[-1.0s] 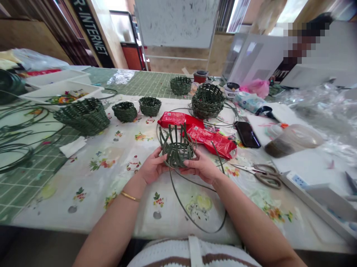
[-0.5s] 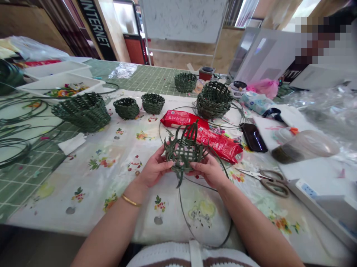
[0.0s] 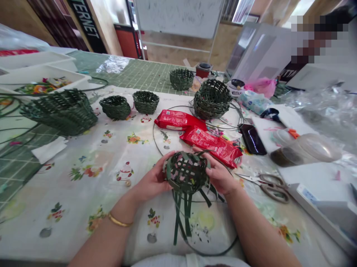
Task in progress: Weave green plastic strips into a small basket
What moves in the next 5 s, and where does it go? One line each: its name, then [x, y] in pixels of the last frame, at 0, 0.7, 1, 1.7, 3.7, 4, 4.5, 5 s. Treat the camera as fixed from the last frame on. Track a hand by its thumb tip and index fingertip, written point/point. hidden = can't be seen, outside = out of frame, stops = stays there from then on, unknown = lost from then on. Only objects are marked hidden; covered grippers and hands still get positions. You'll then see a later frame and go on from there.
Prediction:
unfinished green woven basket: [186, 173] [186, 177] [181, 187] [183, 182] [168, 148] [157, 140] [148, 138] [171, 148]
long green plastic strip: [212, 254] [231, 182] [234, 190] [227, 190] [255, 191] [243, 179] [232, 150] [228, 147]
left hand: [175, 185]/[174, 152] [174, 185]/[180, 157] [167, 190]/[179, 162] [168, 188]/[178, 161] [160, 159]/[157, 144] [154, 153]/[146, 139] [150, 149]/[133, 139] [167, 163]/[156, 143]
right hand: [207, 168]/[195, 150] [190, 168]/[186, 163] [187, 172]/[184, 168] [183, 166]/[183, 166] unknown

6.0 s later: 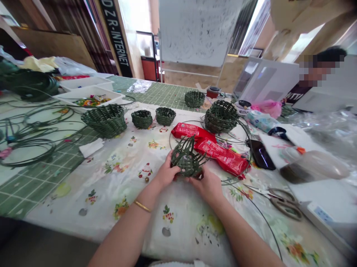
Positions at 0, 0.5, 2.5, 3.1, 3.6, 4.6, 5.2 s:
unfinished green woven basket: [186, 159] [186, 161] [187, 162] [186, 161] [187, 162] [193, 154] [192, 166]
long green plastic strip: [248, 159] [246, 161] [263, 166] [268, 167] [256, 169] [250, 174] [254, 174]
left hand: [181, 169]/[175, 150] [178, 171]/[178, 152] [188, 180]/[176, 152] [188, 173]/[180, 156] [186, 176]/[176, 148] [177, 166]/[175, 159] [190, 182]/[187, 166]

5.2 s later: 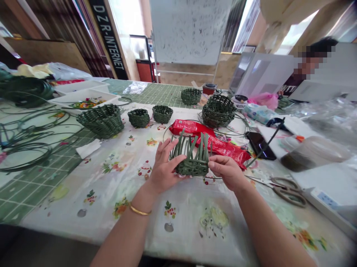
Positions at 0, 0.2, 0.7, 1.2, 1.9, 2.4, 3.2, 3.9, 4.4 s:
unfinished green woven basket: [191, 158] [190, 163] [191, 156] [188, 164] [185, 158] [184, 156] [180, 155] stops
long green plastic strip: [254, 160] [253, 160] [255, 163] [248, 162] [248, 167] [250, 165] [249, 169] [247, 176] [243, 174]
left hand: [189, 174]/[186, 158] [193, 179]/[187, 162] [190, 173]/[181, 151] [190, 169]/[187, 162] [183, 163]/[183, 164] [187, 169]/[183, 169] [184, 166]/[183, 164] [185, 167]/[181, 165] [185, 168]/[182, 170]
right hand: [208, 163]/[206, 165] [209, 162]/[209, 167] [207, 170]/[203, 164] [203, 170]/[199, 169] [200, 167]/[198, 167] [200, 166]/[198, 165] [200, 168]/[200, 168] [198, 174]/[197, 163] [197, 170]/[191, 168]

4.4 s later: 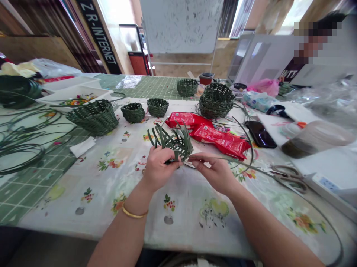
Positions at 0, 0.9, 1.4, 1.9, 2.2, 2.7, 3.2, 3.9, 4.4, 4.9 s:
unfinished green woven basket: [175, 147] [176, 149] [179, 150] [177, 150] [177, 151] [172, 153] [177, 158] [178, 158] [180, 161] [182, 161]
long green plastic strip: [243, 163] [246, 155] [246, 165] [259, 134] [267, 143] [224, 203] [226, 157] [241, 176] [239, 165] [244, 174]
left hand: [182, 161]/[179, 163] [181, 164]/[182, 166] [184, 166]/[185, 169] [184, 165]/[184, 166] [188, 167]/[186, 166] [180, 155]/[172, 155] [184, 159]/[175, 157] [185, 157]/[177, 157] [189, 164]/[181, 161] [192, 164]/[186, 161]
right hand: [194, 162]/[188, 160] [190, 162]/[188, 161] [192, 165]/[191, 165] [190, 161]/[194, 158] [190, 159]/[193, 160] [191, 176]/[194, 182] [191, 161]/[187, 153] [193, 165]/[187, 156] [191, 165]/[189, 152] [195, 166]/[194, 154]

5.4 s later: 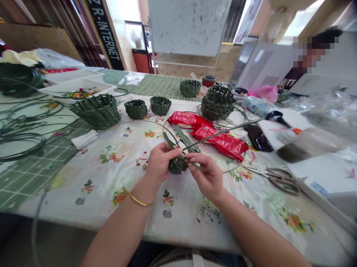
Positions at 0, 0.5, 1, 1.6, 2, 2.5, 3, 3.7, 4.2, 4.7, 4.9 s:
unfinished green woven basket: [178, 156] [178, 148] [173, 149] [181, 156] [183, 158] [184, 158] [178, 155] [179, 156] [182, 154] [183, 153] [183, 149]
long green plastic strip: [226, 131] [202, 191] [239, 152] [241, 141] [242, 162] [245, 160] [237, 164] [237, 165] [239, 165] [242, 167] [240, 163]
left hand: [185, 150]/[177, 149] [187, 155]/[183, 159] [182, 146]/[176, 148] [183, 150]/[174, 156] [188, 155]/[177, 161] [188, 156]/[178, 164] [181, 148]/[173, 156] [182, 151]/[176, 158] [184, 151]/[182, 159] [185, 154]/[180, 159] [187, 156]/[185, 143]
right hand: [194, 163]/[193, 160] [195, 158]/[199, 144] [211, 143]/[205, 151] [205, 144]/[201, 157] [232, 179]/[226, 174] [201, 160]/[203, 162] [190, 164]/[191, 171] [187, 164]/[192, 172] [191, 165]/[187, 165] [194, 164]/[185, 162] [195, 159]/[192, 158]

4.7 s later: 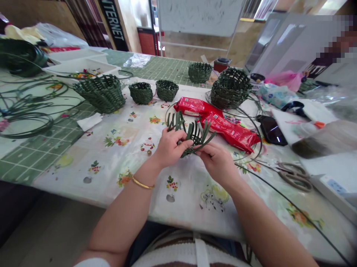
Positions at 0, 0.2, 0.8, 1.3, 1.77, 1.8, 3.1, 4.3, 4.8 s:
unfinished green woven basket: [189, 139] [189, 135] [196, 145] stops
long green plastic strip: [254, 158] [252, 153] [259, 144] [259, 147] [260, 148] [260, 148] [268, 148] [268, 140] [270, 146]
left hand: [191, 140]/[186, 146] [194, 143]/[192, 129] [201, 162]/[198, 135] [200, 157]/[193, 137] [202, 153]/[196, 133] [202, 153]/[195, 134] [204, 155]/[198, 145] [203, 154]/[195, 141] [204, 155]/[198, 142]
right hand: [200, 152]/[191, 149] [202, 147]/[198, 146] [208, 143]/[207, 149] [208, 144]/[207, 145] [205, 147]/[204, 148] [205, 147]/[204, 149] [211, 145]/[213, 146] [218, 158]/[216, 156] [215, 149]/[218, 153]

